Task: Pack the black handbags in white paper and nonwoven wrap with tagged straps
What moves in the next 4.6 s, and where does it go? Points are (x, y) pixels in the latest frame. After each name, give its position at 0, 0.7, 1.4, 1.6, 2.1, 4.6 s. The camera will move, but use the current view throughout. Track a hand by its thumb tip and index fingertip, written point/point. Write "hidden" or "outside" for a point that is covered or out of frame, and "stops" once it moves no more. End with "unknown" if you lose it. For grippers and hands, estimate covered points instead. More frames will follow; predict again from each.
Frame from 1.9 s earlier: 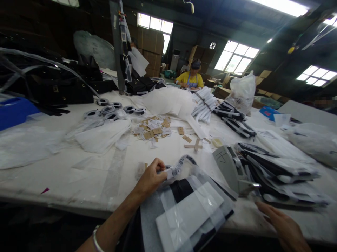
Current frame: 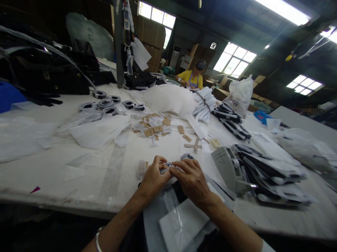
black handbag wrapped with taped white padding: (184, 213) (182, 206) (182, 206) (182, 206) (182, 206) (271, 177)
coiled wrapped strap: hidden (163, 160) (163, 161) (163, 158) (90, 119) (90, 119)
left hand: (170, 170)/(166, 163) (161, 157)/(154, 145) (160, 156)/(162, 150) (162, 151)/(164, 149) (159, 138)/(160, 131) unknown
right hand: (175, 173)/(169, 171) (169, 158)/(166, 147) (168, 155)/(168, 149) (168, 151)/(168, 147) (206, 161)/(204, 155) (266, 185)/(242, 174)

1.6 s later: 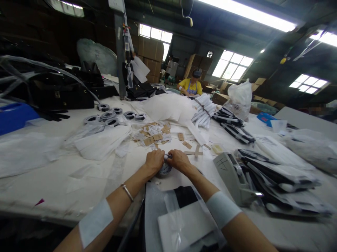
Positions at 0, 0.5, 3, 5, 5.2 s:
black handbag wrapped with taped white padding: (182, 216) (182, 216) (220, 176) (267, 158) (267, 158)
coiled wrapped strap: (164, 167) (94, 131) stops
black handbag with gold clasp: hidden hidden hidden (154, 140) (168, 155)
left hand: (162, 159)/(164, 157) (157, 146)/(159, 140) unknown
right hand: (168, 159)/(168, 155) (206, 168)/(205, 162) (265, 191)/(242, 181) unknown

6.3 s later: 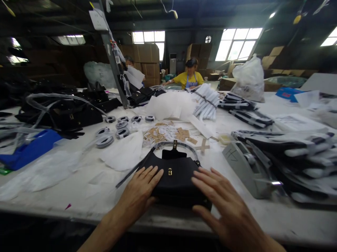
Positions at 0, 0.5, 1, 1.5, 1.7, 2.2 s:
left hand: (151, 193)/(163, 172) (160, 192)/(169, 176) (155, 191)/(168, 180) (153, 191)/(168, 179) (153, 193)/(168, 179) (163, 192)/(173, 179)
right hand: (202, 203)/(195, 180) (192, 192)/(177, 181) (176, 178)/(172, 176) (173, 177)/(174, 179) (183, 182)/(175, 170) (194, 189)/(177, 180)

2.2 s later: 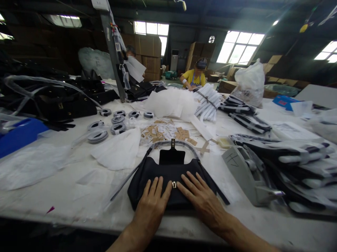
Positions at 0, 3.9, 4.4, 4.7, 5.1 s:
white nonwoven wrap sheet: hidden (186, 134) (178, 180) (172, 183) (171, 184)
right hand: (193, 195)/(176, 184) (198, 132)/(194, 139) (194, 191)/(188, 179) (172, 223)/(163, 186) (173, 230)/(165, 184)

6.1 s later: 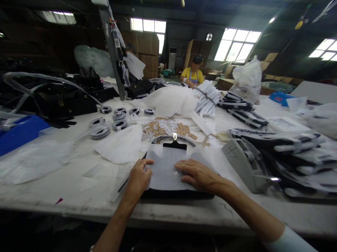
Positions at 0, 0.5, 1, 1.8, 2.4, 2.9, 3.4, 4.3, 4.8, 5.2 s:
white nonwoven wrap sheet: (175, 168) (174, 171) (175, 171) (174, 170) (174, 171) (173, 171) (174, 171) (175, 172) (176, 177) (176, 177)
left hand: (147, 170)/(153, 164) (145, 172)/(150, 165) (175, 182)/(180, 180) (178, 179)/(179, 181) (172, 183)/(179, 181) (173, 183)/(176, 179) (178, 190)/(184, 183) (173, 161)/(176, 162) (172, 160)/(169, 162) (171, 156)/(167, 161)
right hand: (181, 180)/(174, 167) (178, 182)/(169, 172) (179, 183)/(170, 173) (178, 180)/(177, 183) (180, 179)/(178, 182) (179, 177)/(175, 178) (184, 173)/(181, 176) (178, 159)/(176, 163) (175, 160)/(179, 163) (175, 155)/(179, 162)

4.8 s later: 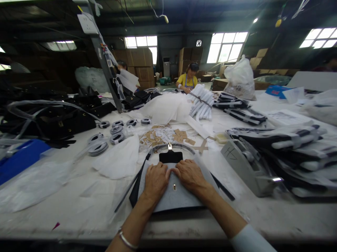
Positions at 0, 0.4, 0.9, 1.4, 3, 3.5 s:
left hand: (170, 169)/(168, 171) (169, 166)/(166, 171) (168, 166)/(166, 170) (154, 169)/(158, 166) (181, 213)/(180, 199) (181, 214)/(178, 199)
right hand: (173, 169)/(178, 172) (173, 164)/(178, 171) (179, 162)/(182, 146) (176, 170)/(172, 169) (175, 196)/(172, 191) (172, 192)/(173, 191)

